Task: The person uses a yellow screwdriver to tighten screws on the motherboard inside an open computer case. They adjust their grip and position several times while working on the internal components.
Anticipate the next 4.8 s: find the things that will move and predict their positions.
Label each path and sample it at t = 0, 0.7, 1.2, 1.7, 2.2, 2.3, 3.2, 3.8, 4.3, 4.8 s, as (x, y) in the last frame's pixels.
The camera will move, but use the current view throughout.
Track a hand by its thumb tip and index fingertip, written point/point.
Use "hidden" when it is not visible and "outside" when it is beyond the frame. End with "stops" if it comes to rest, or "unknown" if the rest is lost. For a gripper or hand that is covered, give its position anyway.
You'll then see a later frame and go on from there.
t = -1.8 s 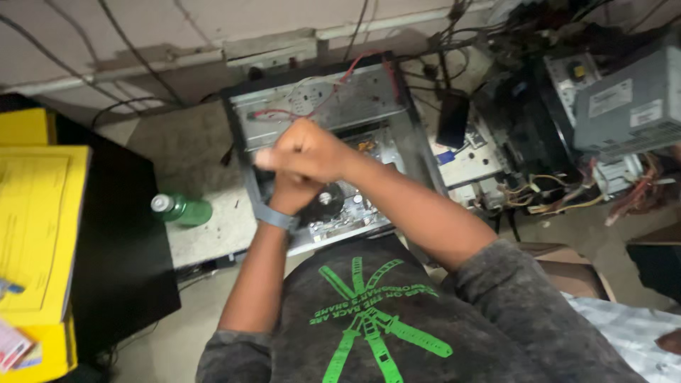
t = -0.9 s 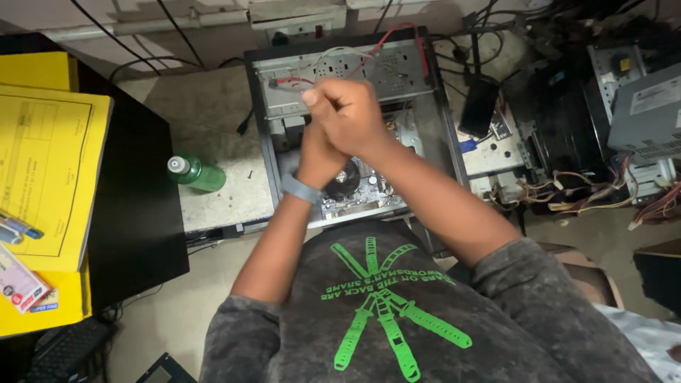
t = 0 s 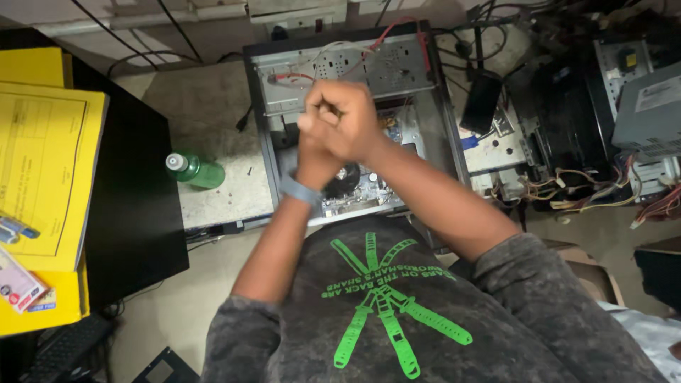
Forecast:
yellow screwdriver: (333, 113) (328, 120) (325, 124) (337, 131) (366, 132) (364, 123) (345, 118) (339, 120) (333, 132) (334, 121)
left hand: (355, 130)/(337, 106) (349, 146)/(349, 121) (354, 124)/(339, 103) (356, 148)/(356, 120) (372, 152)/(369, 137) (371, 162)/(375, 135) (360, 145)/(360, 123) (360, 148)/(355, 124) (328, 146)/(350, 134) (335, 138)/(339, 124)
right hand: (299, 119)/(317, 116) (286, 125)/(300, 139) (290, 128)/(308, 120) (315, 91)/(330, 110) (317, 141)/(331, 136) (323, 146)/(339, 143) (307, 136)/(316, 135) (317, 109)/(322, 113) (335, 136)/(318, 110) (324, 135)/(318, 105)

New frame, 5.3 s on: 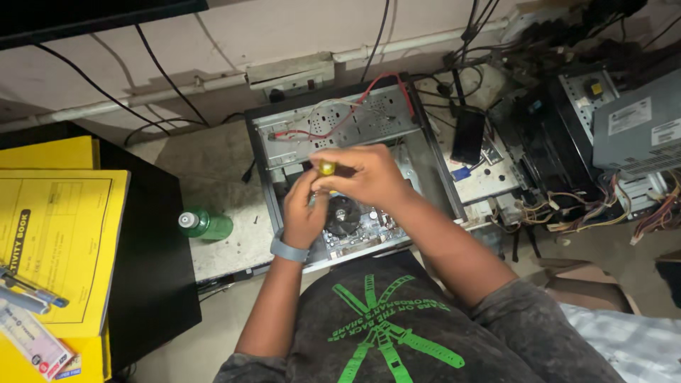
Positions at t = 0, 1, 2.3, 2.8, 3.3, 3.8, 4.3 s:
yellow screwdriver: (327, 168) (323, 171) (315, 181) (325, 179) (331, 184) (325, 179) (326, 177)
left hand: (325, 186)/(320, 165) (320, 190)/(315, 169) (321, 192)/(317, 187) (331, 192)/(326, 176) (330, 193)/(330, 185) (328, 192)/(328, 177) (334, 194)/(331, 175)
right hand: (318, 184)/(315, 154) (316, 189)/(323, 164) (325, 191)/(302, 171) (322, 193)/(331, 171) (330, 195)/(318, 171) (322, 195)/(324, 169) (323, 185)/(332, 169)

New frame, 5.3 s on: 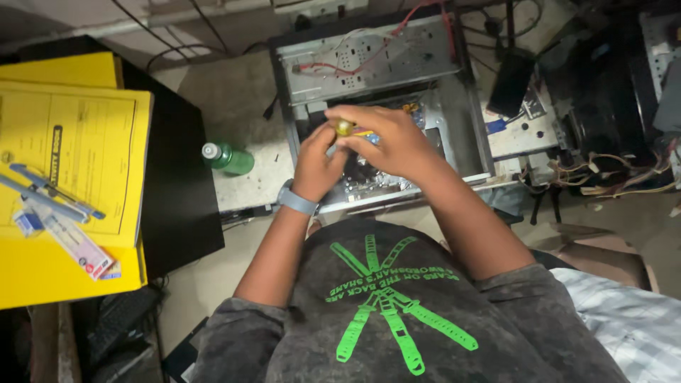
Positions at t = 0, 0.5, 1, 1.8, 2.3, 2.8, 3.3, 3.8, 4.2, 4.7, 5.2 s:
yellow screwdriver: (344, 128) (340, 152) (348, 153) (348, 157) (349, 160) (353, 169) (380, 182) (405, 186) (404, 185) (380, 151) (370, 146)
left hand: (345, 144)/(342, 133) (344, 168)/(344, 149) (348, 167)/(347, 151) (347, 170)/(346, 158) (345, 171)/(347, 157) (349, 176)/(351, 158) (366, 185)/(370, 168) (322, 156)/(321, 142) (319, 160)/(313, 147) (348, 168)/(354, 149) (362, 162)/(361, 145)
right hand: (342, 144)/(332, 112) (338, 168)/(328, 135) (345, 168)/(334, 137) (348, 168)/(336, 140) (348, 172)/(332, 146) (355, 180)/(337, 157) (379, 188)/(362, 172) (414, 198)/(408, 178) (421, 197)/(403, 177) (380, 162)/(371, 139) (356, 162)/(367, 139)

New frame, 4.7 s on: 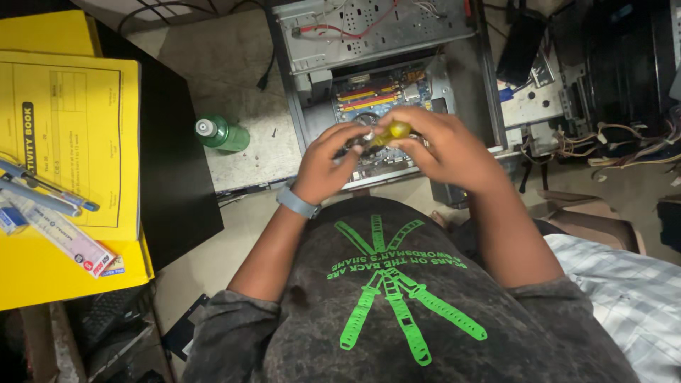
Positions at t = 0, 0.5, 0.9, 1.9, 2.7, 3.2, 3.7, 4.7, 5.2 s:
yellow screwdriver: (395, 132) (384, 126) (381, 133) hidden hidden (341, 132) (343, 145) (350, 158) (363, 147)
left hand: (358, 150)/(365, 129) (374, 143)/(373, 124) (371, 148)/(374, 130) (355, 149)/(356, 137) (343, 148)/(322, 101) (341, 147)/(334, 127) (344, 150)/(343, 138) (354, 158)/(349, 142) (359, 162)/(367, 144)
right hand: (396, 144)/(387, 118) (371, 144)/(384, 119) (382, 148)/(378, 115) (362, 153)/(339, 132) (347, 160)/(332, 132) (336, 150)/(343, 122) (351, 155)/(332, 130) (343, 183)/(359, 151) (370, 159)/(342, 137)

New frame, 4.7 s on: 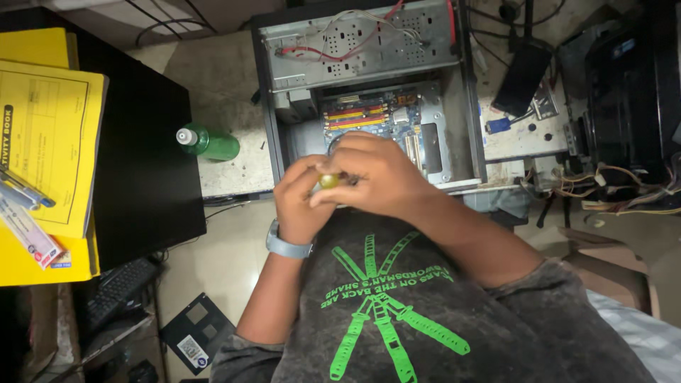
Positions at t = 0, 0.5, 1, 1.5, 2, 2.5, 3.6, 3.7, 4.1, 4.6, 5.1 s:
yellow screwdriver: (329, 181) (342, 171) (354, 160) (348, 158) (345, 167) (350, 155) (343, 161) (350, 156) (337, 160) (351, 155) (341, 165)
left hand: (336, 180)/(330, 165) (342, 184)/(350, 167) (339, 173)/(349, 150) (344, 181)/(339, 152) (346, 177)/(350, 161) (342, 171)/(344, 145) (344, 173)/(346, 150) (346, 174)/(347, 150) (336, 175)/(345, 152) (346, 173)/(344, 149) (340, 173)/(343, 157)
right hand: (316, 206)/(334, 175) (343, 184)/(316, 162) (319, 166)/(363, 156) (331, 177)/(339, 146) (340, 180)/(325, 152) (326, 168)/(340, 142) (345, 170)/(332, 144) (345, 170)/(344, 144) (328, 180)/(343, 148) (328, 161)/(343, 138) (340, 173)/(324, 150)

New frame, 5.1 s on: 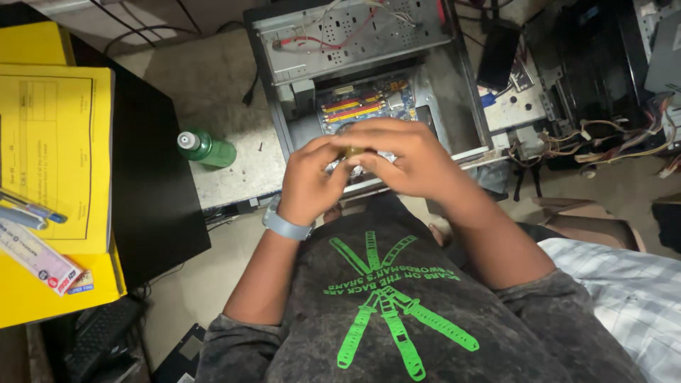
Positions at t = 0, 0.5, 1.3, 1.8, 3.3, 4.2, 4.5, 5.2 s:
yellow screwdriver: (353, 153) (353, 150) (354, 177) (356, 195) (363, 83) (356, 104) (361, 99) (359, 118)
left hand: (350, 162)/(352, 146) (349, 161)/(351, 145) (347, 164)/(350, 150) (342, 195)/(347, 173) (356, 121)/(363, 112) (358, 128)/(354, 128) (360, 124)/(358, 108) (353, 136)/(360, 128)
right hand: (357, 160)/(340, 138) (347, 156)/(342, 130) (353, 162)/(340, 138) (361, 242)/(354, 224) (382, 84)/(377, 42) (379, 104)/(371, 78) (371, 103)/(381, 78) (383, 110)/(367, 85)

